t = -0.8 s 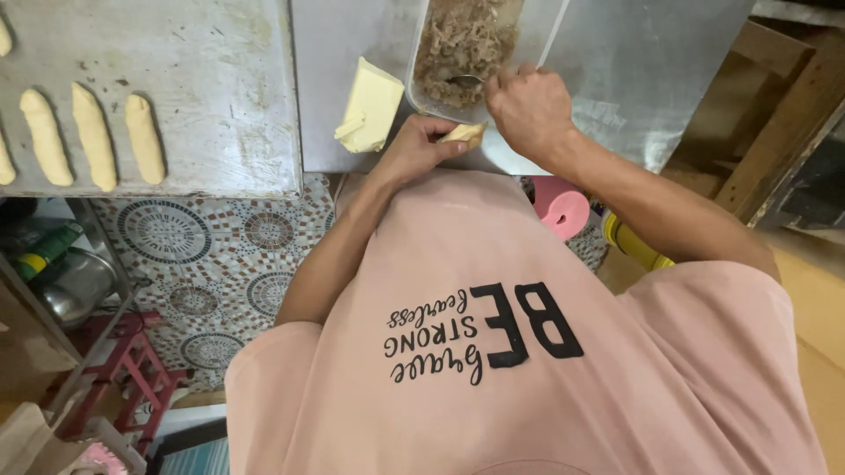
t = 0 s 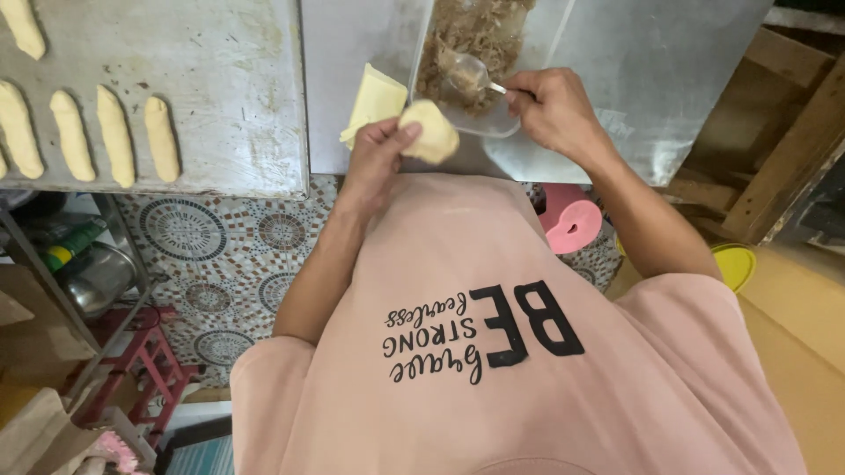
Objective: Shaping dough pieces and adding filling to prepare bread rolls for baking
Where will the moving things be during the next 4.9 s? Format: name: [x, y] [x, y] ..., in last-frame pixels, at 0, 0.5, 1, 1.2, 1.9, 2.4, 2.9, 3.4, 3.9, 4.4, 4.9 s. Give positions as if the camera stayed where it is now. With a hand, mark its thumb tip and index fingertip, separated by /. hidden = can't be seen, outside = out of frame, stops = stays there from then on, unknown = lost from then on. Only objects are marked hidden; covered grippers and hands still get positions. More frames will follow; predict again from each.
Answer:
dough piece with filling: [429, 132] [439, 72] [363, 121] [350, 128] [313, 104] [300, 102] [313, 159] [421, 217] [517, 157] [516, 162] [598, 69]
metal spoon: [486, 82] [475, 87] [484, 62] [459, 83] [491, 75] stops
left hand: [422, 130]/[427, 124] [414, 75]/[434, 72] [326, 125]/[346, 115] [312, 134]/[333, 117] [292, 107]/[289, 76] [288, 106]/[280, 65] [320, 166]/[335, 150] [439, 276]/[491, 205] [524, 183]/[565, 128] [365, 200]/[362, 160] [302, 151]/[295, 116]
right hand: [513, 100]/[501, 99] [503, 126]/[496, 109] [508, 110]/[498, 112] [459, 102]/[464, 94] [322, 81]/[315, 68] [295, 131]/[299, 103] [327, 204]/[339, 179] [441, 231]/[454, 223] [701, 231]/[698, 219] [558, 102]/[580, 96] [590, 70]/[615, 59]

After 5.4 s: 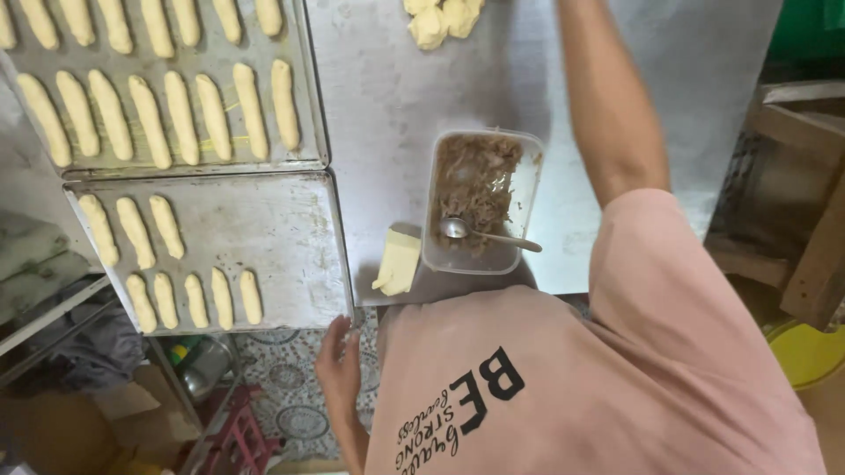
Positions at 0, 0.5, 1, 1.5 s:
plain dough piece: [428, 28] [428, 28] [401, 184] [349, 357]
left hand: [355, 334]/[342, 316] [421, 97]/[394, 60] [421, 180]/[394, 175] [359, 370]/[330, 312]

